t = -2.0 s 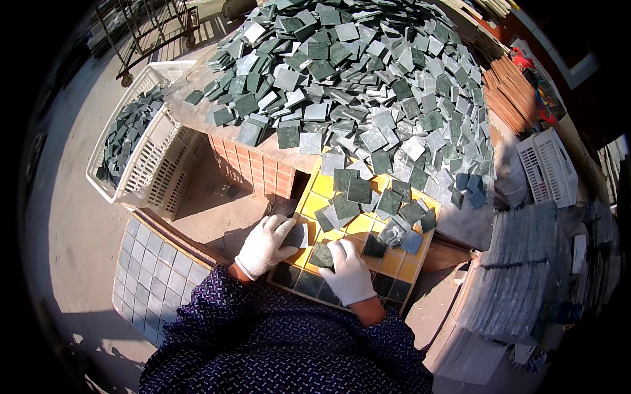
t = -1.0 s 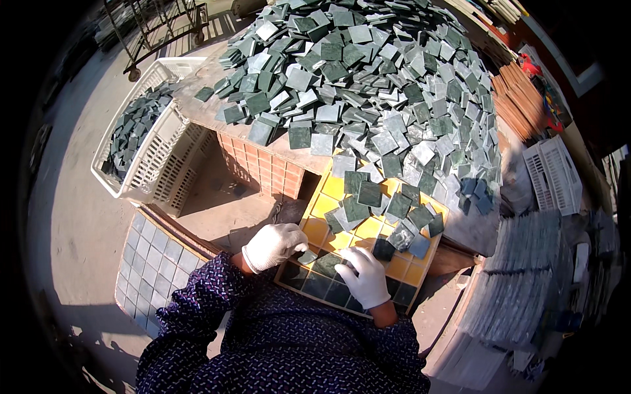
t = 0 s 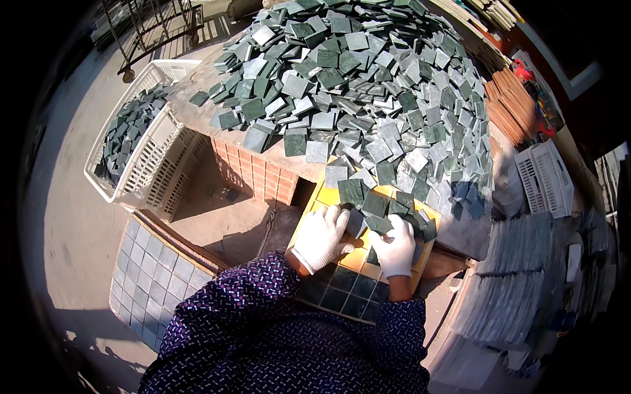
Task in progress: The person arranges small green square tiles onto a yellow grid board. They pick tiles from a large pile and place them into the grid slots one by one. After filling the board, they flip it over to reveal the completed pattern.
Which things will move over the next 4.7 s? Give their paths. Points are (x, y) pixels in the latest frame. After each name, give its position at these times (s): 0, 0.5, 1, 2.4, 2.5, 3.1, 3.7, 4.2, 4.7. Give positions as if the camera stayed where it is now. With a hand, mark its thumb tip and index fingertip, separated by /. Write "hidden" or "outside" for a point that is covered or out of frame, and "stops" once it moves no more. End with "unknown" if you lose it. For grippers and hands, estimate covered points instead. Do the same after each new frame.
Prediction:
green square tile: (379, 224) (332, 265) (329, 251) (333, 248) (333, 248) (333, 248) hidden hidden hidden
green square tile: (374, 255) (374, 255) (374, 255) (374, 253) (373, 252) (366, 253) (348, 257) hidden hidden
green square tile: (402, 249) (402, 249) (402, 249) hidden hidden hidden (410, 261) (398, 269) (382, 264)
left hand: (350, 246)/(345, 212) (302, 236)/(309, 226) (296, 256)/(306, 231) (337, 264)/(343, 222) (342, 258)/(352, 227) (338, 319)/(352, 291) (342, 267)/(355, 242) (380, 246)/(399, 230) (369, 257)/(390, 231)
right hand: (371, 235)/(388, 216) (329, 279)/(340, 252) (328, 264)/(336, 242) (376, 266)/(380, 242) (376, 263)/(379, 243) (371, 248)/(373, 245) (390, 268)/(402, 248) (379, 277)/(392, 258) (365, 282)/(370, 264)

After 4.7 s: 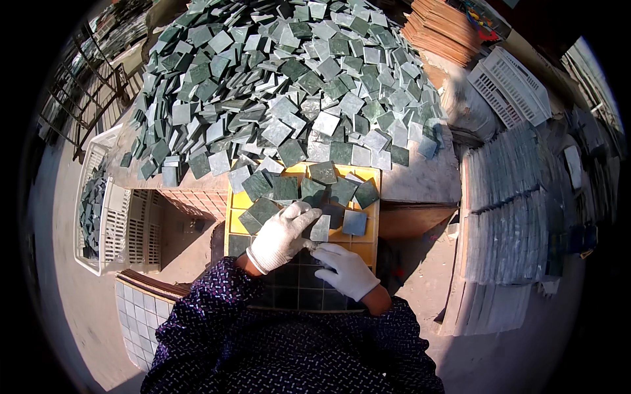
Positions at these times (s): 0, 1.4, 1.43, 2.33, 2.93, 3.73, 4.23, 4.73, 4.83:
green square tile: (367, 193) (367, 191) (366, 191) (360, 229) hidden hidden hidden hidden hidden
left hand: (310, 244)/(319, 211) (325, 234)/(330, 203) (325, 234)/(330, 203) (330, 222)/(339, 207) (304, 216)/(309, 203) (284, 213)/(282, 184) (293, 244)/(293, 214) (293, 238)/(296, 223) (292, 237)/(294, 224)
right hand: (321, 270)/(319, 250) (363, 207)/(376, 185) (362, 205)/(375, 182) (368, 236)/(364, 219) (341, 233)/(346, 210) (329, 214)/(328, 190) (325, 246)/(327, 216) (323, 242)/(320, 224) (312, 237)/(311, 218)

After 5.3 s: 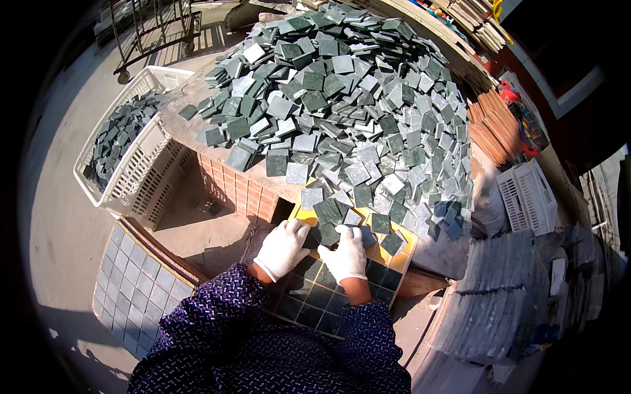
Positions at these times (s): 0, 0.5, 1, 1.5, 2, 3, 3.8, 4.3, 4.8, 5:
green square tile: (328, 234) (320, 247) (313, 245) (305, 242) (317, 248) (317, 248) (317, 248) (317, 248) hidden hidden
green square tile: hidden hidden hidden (338, 213) (338, 221) (326, 226) stops
left hand: (306, 254)/(307, 227) (288, 247)/(301, 223) (310, 266)/(324, 241) (288, 228)/(293, 213) (302, 225)/(310, 198) (304, 231)/(310, 207) (308, 204)/(317, 184) (305, 208)/(324, 189) (319, 245)/(313, 207) (324, 238)/(321, 199)
right hand: (321, 247)/(340, 229) (319, 260)/(327, 238) (328, 226)/(344, 210) (300, 254)/(312, 229) (335, 236)/(343, 210) (325, 238)/(329, 222) (352, 196)/(350, 187) (337, 208)/(339, 200) (331, 218)/(341, 205) (379, 234)/(386, 224)

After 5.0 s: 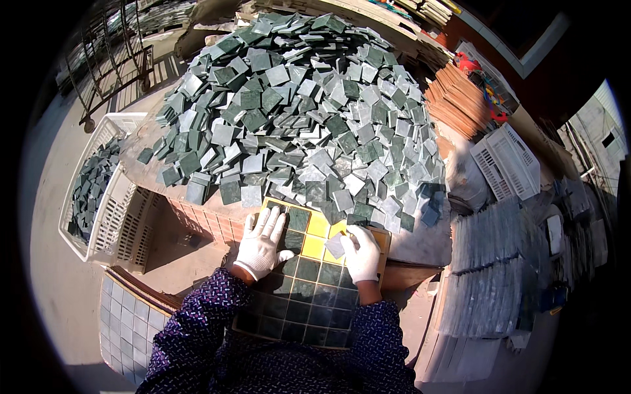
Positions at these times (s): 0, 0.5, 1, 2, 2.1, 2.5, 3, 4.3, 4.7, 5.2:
green square tile: (336, 245) (334, 244) (310, 245) (310, 245) (310, 245) (310, 245) (310, 245) (310, 245) hidden hidden
green square tile: hidden hidden hidden (351, 222) (351, 224) (350, 224) (352, 246) hidden (349, 256) hidden
green square tile: hidden hidden hidden hidden hidden hidden hidden (365, 232) (378, 255) (372, 260)
left hand: (293, 253)/(280, 215) (304, 248)/(298, 213) (301, 265)/(307, 237) (318, 226)/(326, 208) (318, 230)/(326, 211) (315, 280)/(319, 254) (329, 252)/(336, 227) (341, 272)/(347, 253) (347, 231)/(354, 212) (352, 219)/(356, 211)
right hand: (345, 237)/(351, 226) (331, 252)/(339, 238) (317, 238)/(318, 231) (343, 236)/(363, 213) (343, 240)/(360, 213) (341, 233)/(358, 214) (344, 255)/(350, 237) (358, 240)/(364, 224) (378, 251)/(375, 243) (373, 231)/(377, 218)

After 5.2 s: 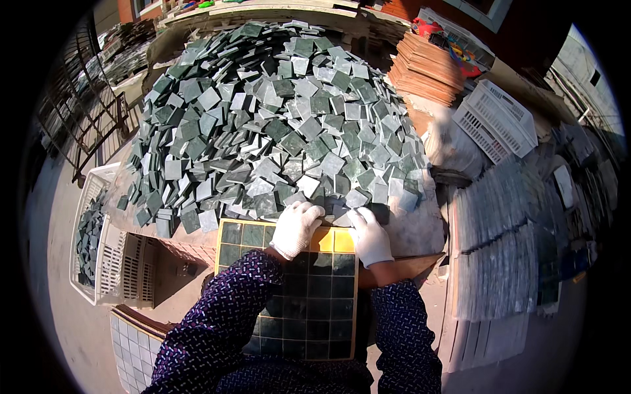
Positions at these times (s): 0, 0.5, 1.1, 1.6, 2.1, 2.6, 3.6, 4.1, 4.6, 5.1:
green square tile: hidden (324, 235) (326, 233) (328, 220) (322, 240) (326, 242) (325, 240) (328, 239) hidden hidden
green square tile: hidden (343, 216) (353, 233) (351, 237) (347, 232) (349, 225) (348, 233) (351, 237) stops
left hand: (317, 223)/(319, 214) (318, 252)/(316, 224) (318, 244)/(321, 223) (320, 206)/(318, 206) (315, 244)/(313, 227) (318, 252)/(318, 240) (319, 249)/(320, 240) (323, 249)/(323, 240) (326, 295)/(330, 273) (96, 188)/(80, 196)
right hand: (347, 231)/(349, 216) (343, 221)/(345, 205) (356, 233)/(356, 226) (351, 232)/(350, 224) (352, 242)/(353, 237) (347, 245)/(358, 234) (346, 243)/(347, 222) (348, 245)/(350, 231) (318, 198)/(325, 190) (336, 203)/(333, 192)

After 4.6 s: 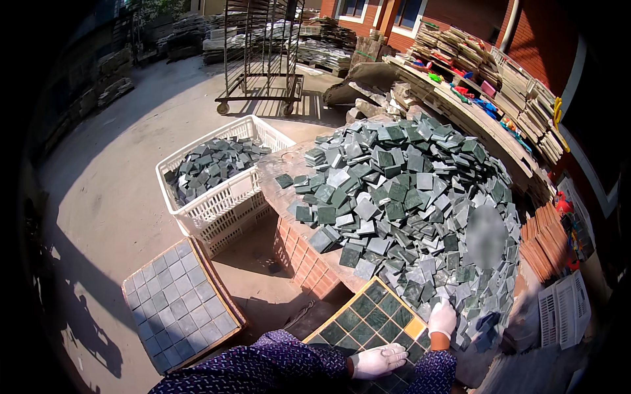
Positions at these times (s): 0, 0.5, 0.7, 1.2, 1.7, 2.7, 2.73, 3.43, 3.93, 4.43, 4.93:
left hand: (389, 372)/(406, 359) (276, 148)/(250, 135) (293, 223)/(291, 198) (294, 323)/(294, 304) (310, 341)/(314, 326) (309, 331)/(315, 321) (304, 329)/(310, 320) (293, 329)/(300, 324) (340, 353)/(354, 327) (333, 338)/(345, 312) (292, 347)/(302, 330)
right hand: (434, 303)/(441, 300) (448, 317)/(450, 307) (438, 321)/(440, 311) (417, 324)/(419, 315) (358, 330)/(384, 310) (320, 323)/(344, 304) (334, 320)/(362, 306) (311, 331)/(341, 311) (392, 371)/(421, 373) (342, 381)/(372, 373) (318, 375)/(344, 360)

